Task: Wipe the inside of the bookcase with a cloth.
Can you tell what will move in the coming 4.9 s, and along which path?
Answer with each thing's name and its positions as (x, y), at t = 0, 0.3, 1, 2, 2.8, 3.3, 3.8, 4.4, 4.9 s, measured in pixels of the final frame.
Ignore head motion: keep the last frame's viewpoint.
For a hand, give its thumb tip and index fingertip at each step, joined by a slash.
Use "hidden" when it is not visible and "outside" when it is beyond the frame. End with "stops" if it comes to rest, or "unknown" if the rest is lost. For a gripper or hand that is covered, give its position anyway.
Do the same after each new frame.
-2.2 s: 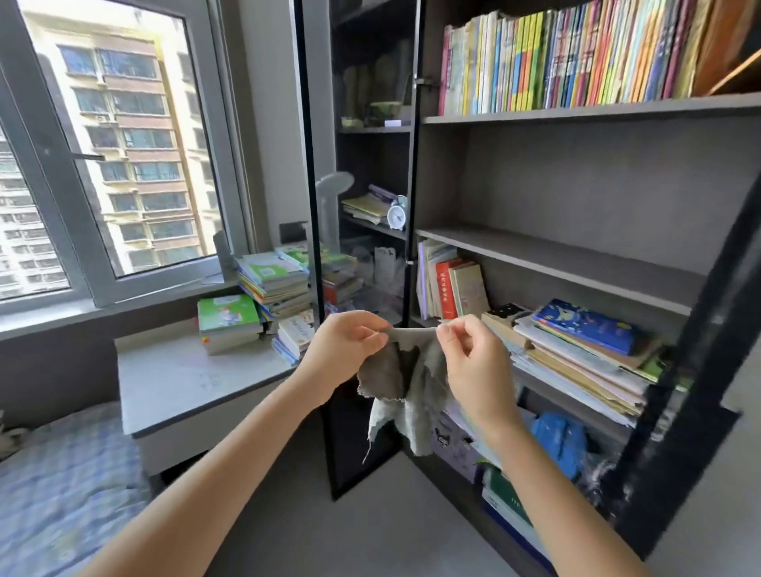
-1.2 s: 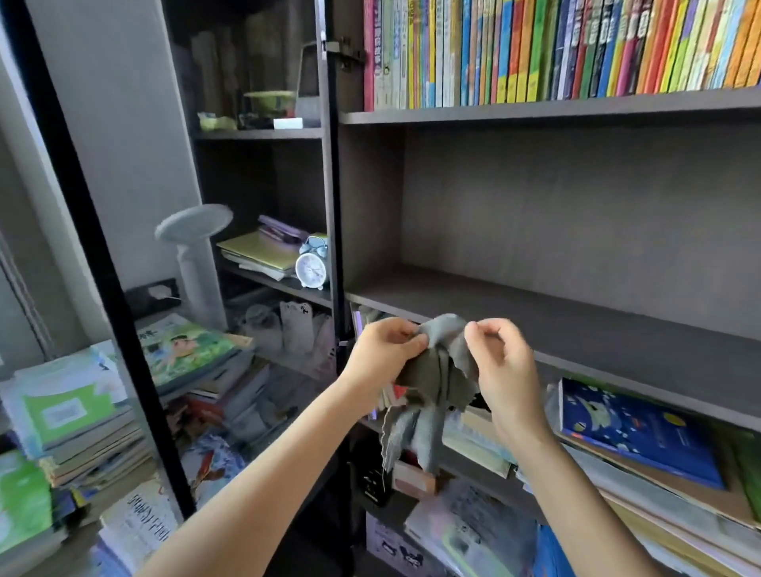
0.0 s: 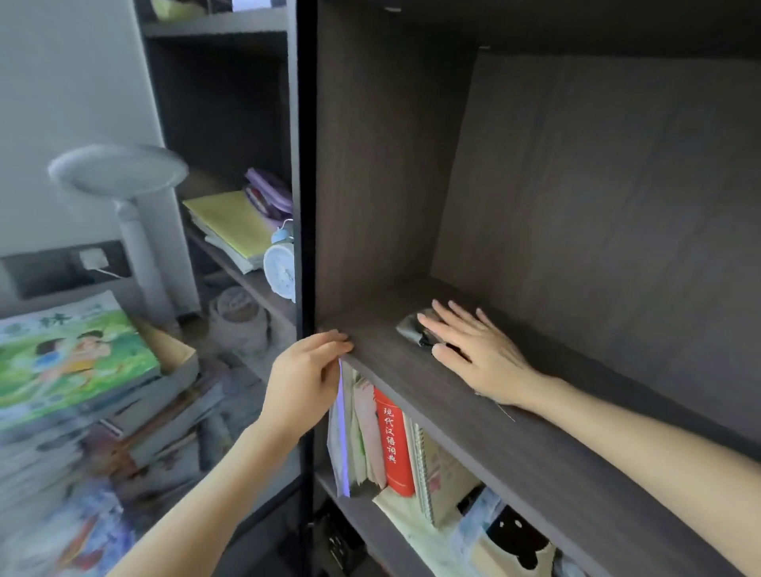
gray cleaning cloth: (426, 331) (377, 316) (380, 307) (441, 324) (450, 299) (427, 318) (510, 387) (552, 365) (753, 455)
left hand: (326, 362)/(348, 350) (295, 357)/(318, 354) (282, 323)/(311, 314) (392, 326)/(393, 312) (389, 325)/(392, 320) (368, 308)/(383, 299) (421, 326)/(429, 309) (463, 335)/(458, 325) (469, 338)/(467, 316)
right hand: (431, 342)/(419, 311) (367, 335)/(351, 320) (375, 317)/(358, 305) (444, 344)/(421, 323) (441, 307)/(440, 291) (421, 333)/(404, 320) (472, 410)/(468, 370) (515, 359)/(511, 343) (736, 453)/(708, 428)

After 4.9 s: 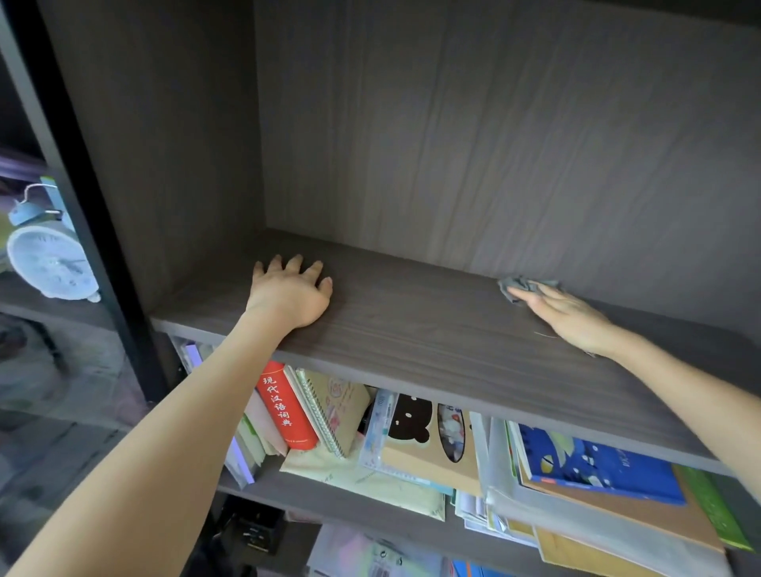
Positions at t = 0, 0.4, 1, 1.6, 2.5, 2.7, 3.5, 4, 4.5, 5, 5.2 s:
gray cleaning cloth: (528, 289) (439, 321) (602, 373) (554, 294) (662, 356) (646, 376) outside outside outside outside outside
left hand: (328, 275)/(318, 257) (330, 276)/(317, 258) (500, 313)/(485, 301) (505, 305)/(492, 307) (498, 309)/(489, 306) (488, 311)/(488, 300) (489, 315)/(498, 302) (666, 346)/(669, 335) (683, 362)/(684, 345) stops
right hand: (521, 292)/(503, 283) (420, 336)/(400, 313) (599, 397)/(551, 365) (546, 303)/(523, 291) (630, 360)/(613, 337) (645, 391)/(605, 362) outside/(740, 395) outside outside outside outside

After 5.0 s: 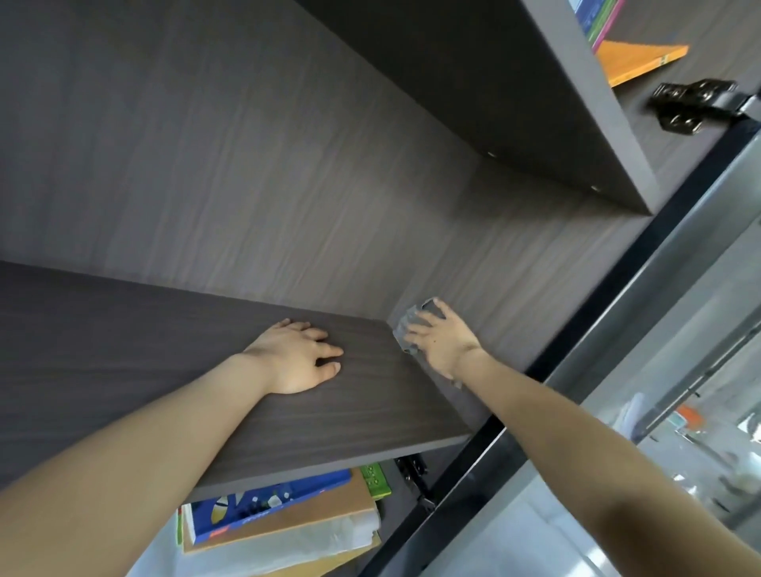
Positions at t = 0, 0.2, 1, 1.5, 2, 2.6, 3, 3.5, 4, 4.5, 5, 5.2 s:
gray cleaning cloth: (415, 326) (501, 188) (489, 208) (525, 205) (481, 367) (435, 197) (400, 267) (332, 175) (301, 177) (215, 248) (107, 200) outside
left hand: (343, 359)/(348, 344) (344, 359)/(349, 342) (345, 359)/(350, 342) (344, 362)/(350, 344) (332, 359)/(339, 350) (246, 299)/(240, 304) (212, 270)/(193, 282) (161, 262)/(149, 272) (7, 271)/(5, 276) outside/(0, 275) outside outside
right hand: (424, 342)/(405, 323) (498, 223)/(495, 189) (479, 235)/(471, 213) (509, 232)/(509, 199) (483, 400)/(465, 358) (445, 202)/(451, 167) (369, 269)/(395, 262) (292, 202)/(300, 159) (297, 208)/(274, 183) (222, 271)/(193, 261) (125, 254)/(80, 232) outside

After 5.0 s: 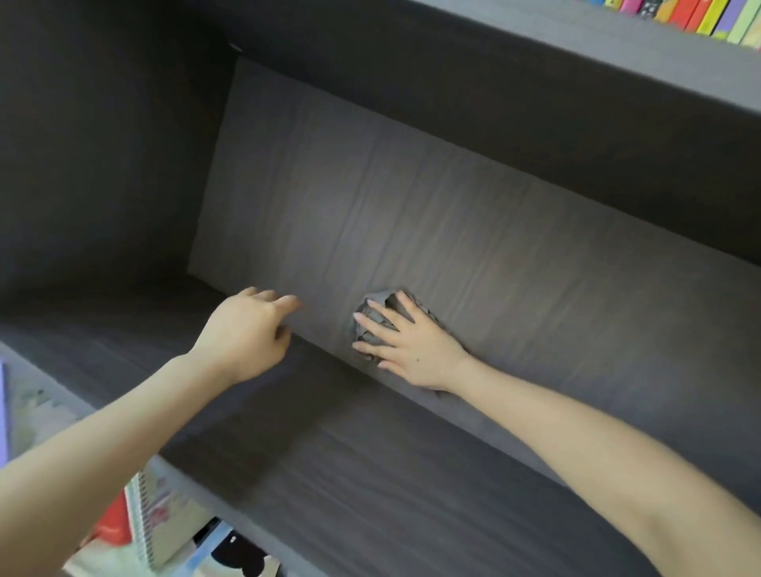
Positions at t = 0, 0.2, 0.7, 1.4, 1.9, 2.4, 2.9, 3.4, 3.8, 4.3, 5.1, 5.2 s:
gray cleaning cloth: (385, 321) (403, 172) (322, 213) (257, 95) (220, 241) (295, 311) (286, 102) (172, 65) (11, 9) (193, 143) (125, 228) (121, 268)
left hand: (278, 334)/(293, 310) (263, 329)/(270, 315) (211, 325)/(212, 308) (195, 312)/(212, 306) (164, 305)/(141, 315) (151, 314)/(151, 315) (110, 218)/(132, 238) outside outside outside outside outside
right hand: (383, 360)/(365, 340) (386, 212)/(376, 178) (312, 243)/(300, 224) (233, 140)/(237, 103) (213, 274)/(192, 254) (311, 338)/(275, 322) (283, 146)/(274, 94) (137, 40)/(186, 49) outside (180, 126)/(216, 136) (98, 211)/(149, 211) (92, 261)/(149, 259)

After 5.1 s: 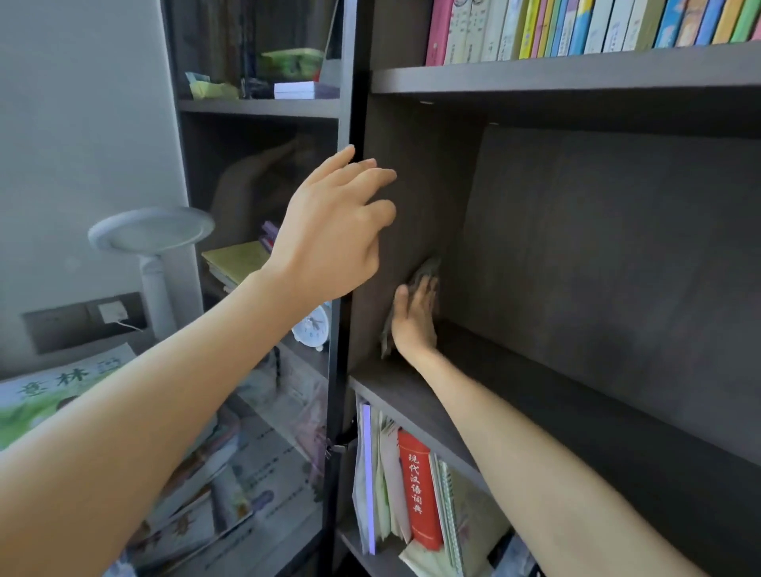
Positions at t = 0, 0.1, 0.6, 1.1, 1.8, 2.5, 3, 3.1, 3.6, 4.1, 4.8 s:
gray cleaning cloth: (414, 295) (410, 326) (503, 447) (523, 377) outside hidden hidden hidden hidden hidden hidden
left hand: (364, 225)/(372, 231) (372, 240)/(381, 247) (416, 362)/(439, 359) (477, 380)/(478, 360) (498, 414)/(490, 383) outside unknown
right hand: (401, 287)/(424, 277) (396, 324)/(424, 314) (491, 471)/(483, 421) (492, 385)/(512, 366) outside unknown

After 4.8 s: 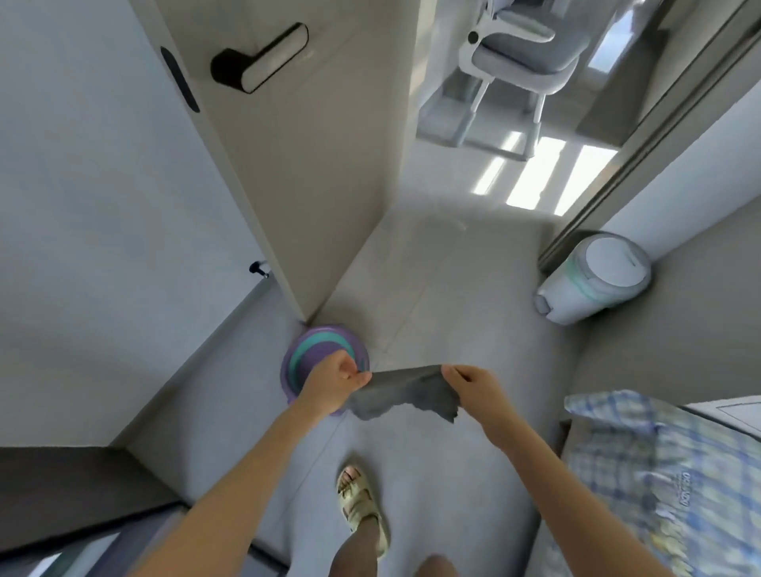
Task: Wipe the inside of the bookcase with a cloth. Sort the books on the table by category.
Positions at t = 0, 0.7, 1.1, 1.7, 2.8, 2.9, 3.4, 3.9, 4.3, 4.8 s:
gray cleaning cloth: (404, 391) (360, 350) (366, 359) (352, 339) hidden hidden hidden hidden hidden hidden
left hand: (369, 372)/(353, 375) (358, 368)/(351, 360) (358, 374)/(356, 366) (333, 369)/(333, 370) unknown
right hand: (447, 369)/(446, 396) (382, 365)/(369, 364) (397, 363)/(390, 363) (370, 344)/(367, 349) unknown

